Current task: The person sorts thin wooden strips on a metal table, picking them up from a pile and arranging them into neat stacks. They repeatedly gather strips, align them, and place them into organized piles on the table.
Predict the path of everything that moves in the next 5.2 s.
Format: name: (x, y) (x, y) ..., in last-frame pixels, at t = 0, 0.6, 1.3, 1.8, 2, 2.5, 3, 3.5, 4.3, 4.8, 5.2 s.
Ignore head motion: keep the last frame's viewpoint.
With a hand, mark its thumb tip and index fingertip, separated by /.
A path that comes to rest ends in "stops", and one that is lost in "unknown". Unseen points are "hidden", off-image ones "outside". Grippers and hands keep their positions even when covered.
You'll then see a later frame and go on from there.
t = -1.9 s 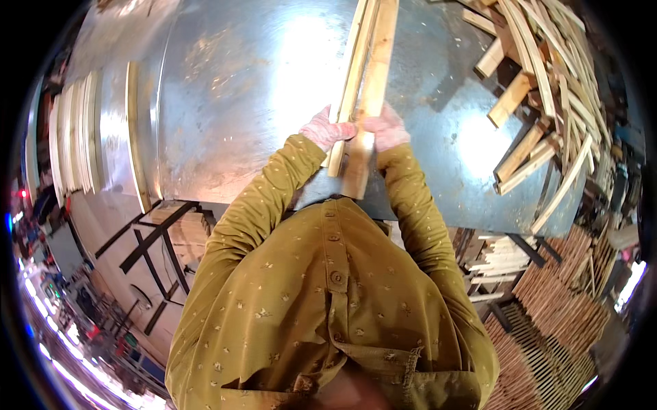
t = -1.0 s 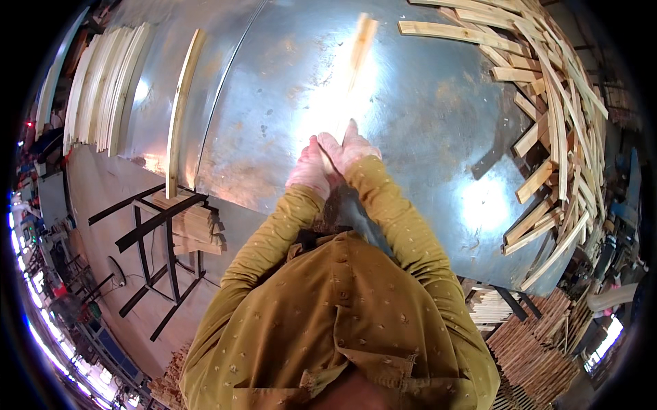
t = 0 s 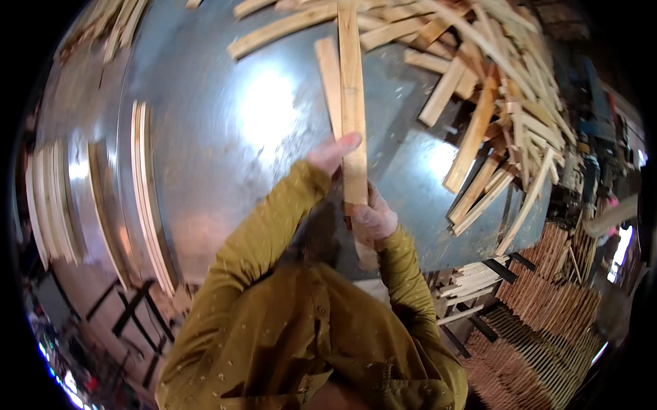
wooden strip: (352, 102) (217, 136) (160, 197) (160, 197) (160, 197) (160, 197) (160, 197) hidden hidden hidden hidden
wooden strip: (340, 143) (306, 133) (168, 197) (101, 196) (96, 215) (94, 220) (93, 216) (81, 186) (485, 319) (485, 296) (482, 284)
wooden strip: (102, 217) (102, 217) (102, 217) (102, 217) (102, 217) (103, 214) (102, 210) (90, 182) hidden hidden hidden
wooden strip: hidden hidden hidden hidden hidden (284, 49) (245, 108) (223, 137) (299, 154) hidden hidden
left hand: (355, 134)/(365, 143) (224, 203)/(209, 199) (184, 189)/(168, 147) (123, 202)/(119, 210) (119, 232)/(110, 234) (120, 232)/(105, 231) (120, 230)/(112, 226) (95, 190)/(94, 184) (298, 108)/(254, 100) (424, 211)/(419, 207) (443, 232)/(438, 229)
right hand: (364, 190)/(353, 178) (319, 165)/(317, 151) (277, 182)/(259, 156) (473, 57)/(485, 48) (483, 67)/(486, 60) (339, 100)/(358, 87) (280, 159)/(297, 126) (148, 243)/(154, 196) (438, 308)/(449, 312) (467, 290)/(467, 292) (465, 281)/(462, 284)

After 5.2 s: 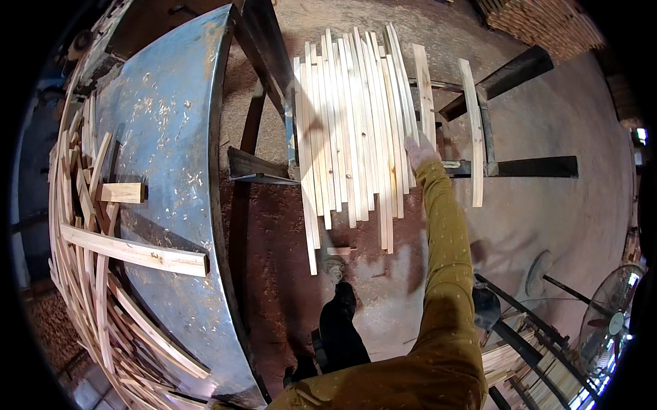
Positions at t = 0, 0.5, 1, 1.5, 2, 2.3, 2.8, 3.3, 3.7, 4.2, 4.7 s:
wooden strip: (407, 108) (416, 115) (411, 123) (411, 123) hidden hidden hidden hidden hidden hidden hidden
wooden strip: (425, 102) (425, 102) (430, 117) (442, 115) hidden hidden hidden hidden hidden hidden hidden
wooden strip: hidden hidden hidden hidden hidden outside (166, 397) outside outside hidden hidden
wooden strip: hidden hidden hidden hidden hidden hidden (123, 364) (123, 364) (125, 361) outside hidden
bundle of wooden strips: hidden hidden hidden hidden hidden hidden (136, 381) (136, 381) (136, 381) (135, 374) (134, 365)
left hand: (244, 315)/(244, 318) (247, 299)/(247, 301) (243, 301)/(244, 304) (228, 320)/(231, 324) (204, 392)/(211, 394) (224, 409)/(221, 405) outside outside/(200, 408) outside outside outside
right hand: (407, 137)/(418, 131) (415, 165)/(428, 157) (411, 179)/(424, 169) (437, 152)/(454, 148) (356, 184)/(348, 150) (130, 390)/(109, 392) (173, 398)/(171, 395) outside/(172, 401) (128, 361)/(116, 345) (146, 378)/(127, 367) (153, 369)/(137, 360)

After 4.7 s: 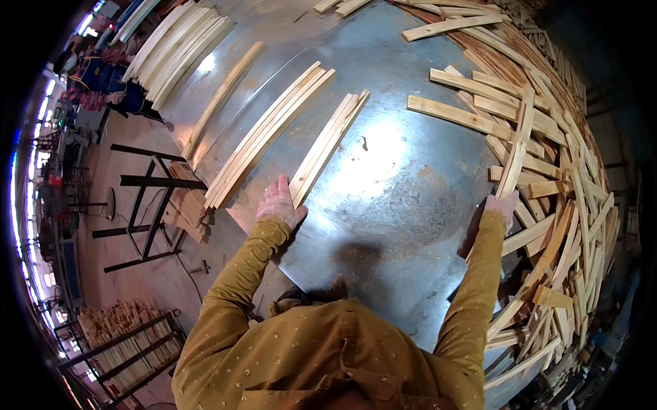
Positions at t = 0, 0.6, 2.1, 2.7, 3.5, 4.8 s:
wooden strip: (313, 164) (294, 192) hidden hidden hidden hidden
bundle of wooden strips: (513, 159) (397, 318) (352, 206) (387, 180) (228, 97) (217, 99)
pair of wooden strips: hidden hidden (330, 202) (301, 164) stops
pair of wooden strips: hidden hidden hidden hidden (447, 131) (387, 186)
left hand: (304, 210)/(283, 178) (326, 327)/(359, 312) (319, 251)/(315, 214) (357, 272)/(337, 218) (213, 144)/(200, 125) (371, 219)/(353, 199)
right hand: (492, 198)/(513, 191) (487, 297)/(484, 291) (339, 207)/(350, 198) (343, 212)/(376, 192) (489, 141)/(507, 108) (401, 233)/(395, 227)

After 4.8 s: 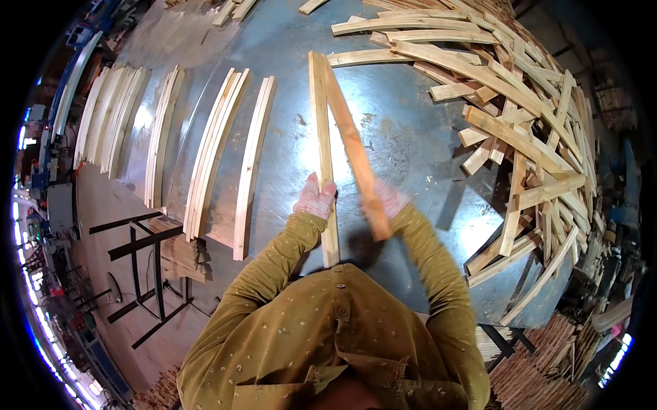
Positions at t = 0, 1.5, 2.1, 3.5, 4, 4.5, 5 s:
bundle of wooden strips: (210, 149) (210, 149) (210, 149) (234, 162) (218, 0) (260, 151) (228, 144)
pair of wooden strips: (339, 152) (279, 154) (273, 173) hidden hidden hidden hidden
wooden strip: hidden (404, 7) (326, 173) hidden hidden hidden hidden
wooden strip: hidden (422, 0) (369, 158) hidden hidden hidden hidden
left hand: (335, 187)/(313, 177) (277, 207)/(254, 183) (314, 221)/(301, 210) (226, 138)/(217, 124) (194, 46)/(202, 31) (246, 170)/(230, 162) (161, 170)/(149, 171)
right hand: (368, 188)/(363, 185) outside (354, 142)/(352, 144) (248, 127)/(276, 117) outside/(241, 8) (269, 191)/(297, 159) (245, 187)/(272, 153)

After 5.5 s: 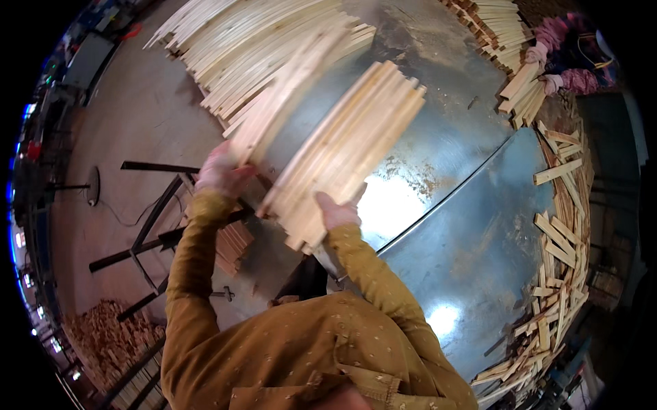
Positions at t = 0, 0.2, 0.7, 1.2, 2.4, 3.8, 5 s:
bundle of wooden strips: (344, 154) (309, 117) (306, 118) (311, 111) (301, 107) (292, 114) (322, 116)
bundle of wooden strips: (282, 102) (249, 70) (279, 53) (262, 59) (262, 59) (262, 59) hidden
left hand: (254, 164)/(248, 147) (224, 144)/(214, 124) (258, 90)/(241, 56) (282, 128)/(278, 113) (276, 116)/(263, 92) (253, 105)/(239, 67) (497, 324)/(504, 304)
right hand: (318, 196)/(369, 185) (280, 159)/(325, 150) (386, 61)/(393, 54) (401, 37)/(415, 31) (350, 37)/(354, 36) (296, 136)/(322, 118) (544, 306)/(534, 308)

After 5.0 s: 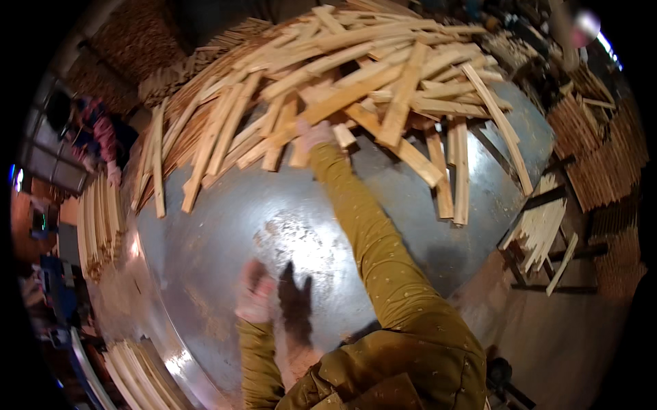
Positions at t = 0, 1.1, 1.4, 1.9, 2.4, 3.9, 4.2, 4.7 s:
wooden strip: (501, 123) (448, 63) (384, 127) (305, 185) (305, 192) hidden hidden hidden
orange-brown wooden strip: (328, 106) (376, 115) (364, 165) (318, 280) (306, 270) (259, 326) stops
pair of wooden strips: hidden (357, 163) (357, 163) (197, 325) (136, 210) hidden hidden hidden
wooden strip: hidden hidden hidden hidden hidden (278, 273) (268, 304) (277, 294)
wooden strip: hidden hidden hidden hidden hidden (340, 200) (340, 200) (274, 285)
left hand: (269, 279)/(252, 261) (390, 105)/(354, 104) (380, 157)/(358, 161) (208, 383)/(212, 383) (144, 219)/(151, 233) (250, 375)/(238, 376) (279, 324)/(296, 313) (291, 320)/(293, 322)
right hand: (297, 122)/(321, 126) (476, 124)/(477, 99) (439, 143)/(433, 107) (350, 207)/(329, 174) (312, 277)/(305, 242) (312, 294)/(310, 276) (313, 238)/(308, 213) (259, 262)/(273, 249)

